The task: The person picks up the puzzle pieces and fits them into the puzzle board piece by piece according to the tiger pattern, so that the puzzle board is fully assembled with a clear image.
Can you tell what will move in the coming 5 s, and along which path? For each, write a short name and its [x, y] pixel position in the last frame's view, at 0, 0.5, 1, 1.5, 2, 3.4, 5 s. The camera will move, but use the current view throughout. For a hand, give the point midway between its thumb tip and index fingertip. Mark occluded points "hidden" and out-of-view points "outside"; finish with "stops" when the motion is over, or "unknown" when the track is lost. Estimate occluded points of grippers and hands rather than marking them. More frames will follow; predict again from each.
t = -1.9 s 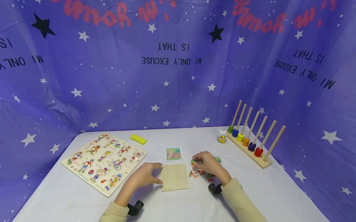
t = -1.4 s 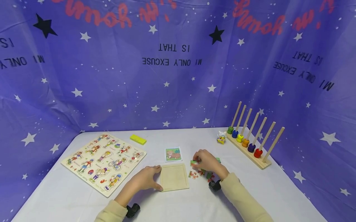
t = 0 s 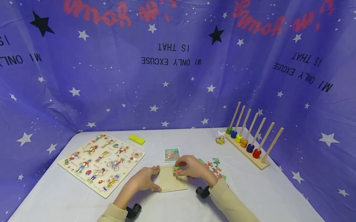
green and orange corner puzzle piece: [176, 170] [167, 171] stops
right hand: [174, 172] [166, 173] [163, 174] [163, 174] [164, 173] [198, 162] [197, 161]

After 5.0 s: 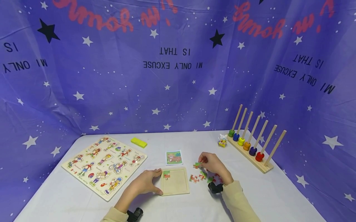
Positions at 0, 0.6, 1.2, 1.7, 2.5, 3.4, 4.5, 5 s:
green edge puzzle piece: [197, 165] [190, 163] [178, 169] [174, 173] stops
right hand: [199, 164] [191, 162] [179, 168] [174, 171] [173, 172] [174, 175] stops

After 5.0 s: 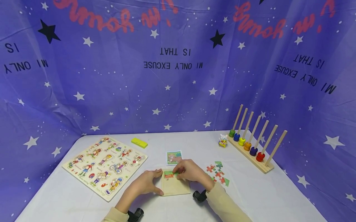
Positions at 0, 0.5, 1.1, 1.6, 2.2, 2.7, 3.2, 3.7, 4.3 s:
green and blue corner puzzle piece: [219, 165] [219, 165] [219, 164] [219, 164] [219, 164] [219, 163] [217, 160] [207, 158] [194, 162]
right hand: [174, 176] [188, 166] [209, 162] [218, 165] [219, 165] [218, 165] [217, 160] [208, 157] [194, 162]

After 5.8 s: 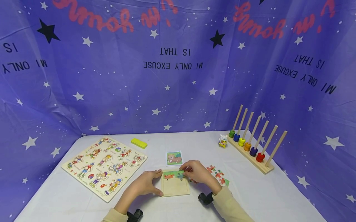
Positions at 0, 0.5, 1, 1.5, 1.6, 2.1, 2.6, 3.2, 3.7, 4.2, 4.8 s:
orange and white tiger puzzle piece: [195, 179] [195, 179] [195, 179] [195, 179] [195, 179] [195, 179] [194, 179] [194, 178] [194, 178] [194, 176] [188, 173]
right hand: [181, 173] [180, 175] [179, 176] [179, 177] [179, 177] [185, 170] [193, 178] [193, 180] [193, 179] [192, 175] [185, 173]

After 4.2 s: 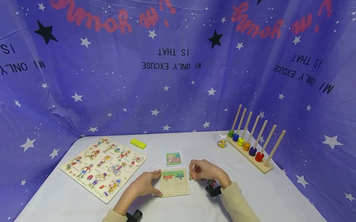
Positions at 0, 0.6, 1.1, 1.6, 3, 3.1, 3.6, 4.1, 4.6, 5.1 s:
orange and white tiger puzzle piece: [193, 176] [187, 173] [177, 179] [168, 181] stops
right hand: [192, 176] [184, 173] [175, 179] [166, 181] [164, 183] [164, 183] [165, 184] [165, 184] [165, 184] [174, 177]

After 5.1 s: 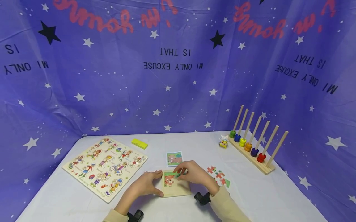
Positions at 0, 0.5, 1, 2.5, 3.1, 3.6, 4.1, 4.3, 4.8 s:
orange tiger body puzzle piece: [211, 170] [211, 170] [211, 170] [211, 170] [210, 170] [205, 166] [193, 167] [188, 168] [178, 180]
right hand: [175, 177] [193, 169] [208, 168] [209, 170] [209, 170] [203, 164] [192, 164] [186, 168] [176, 176]

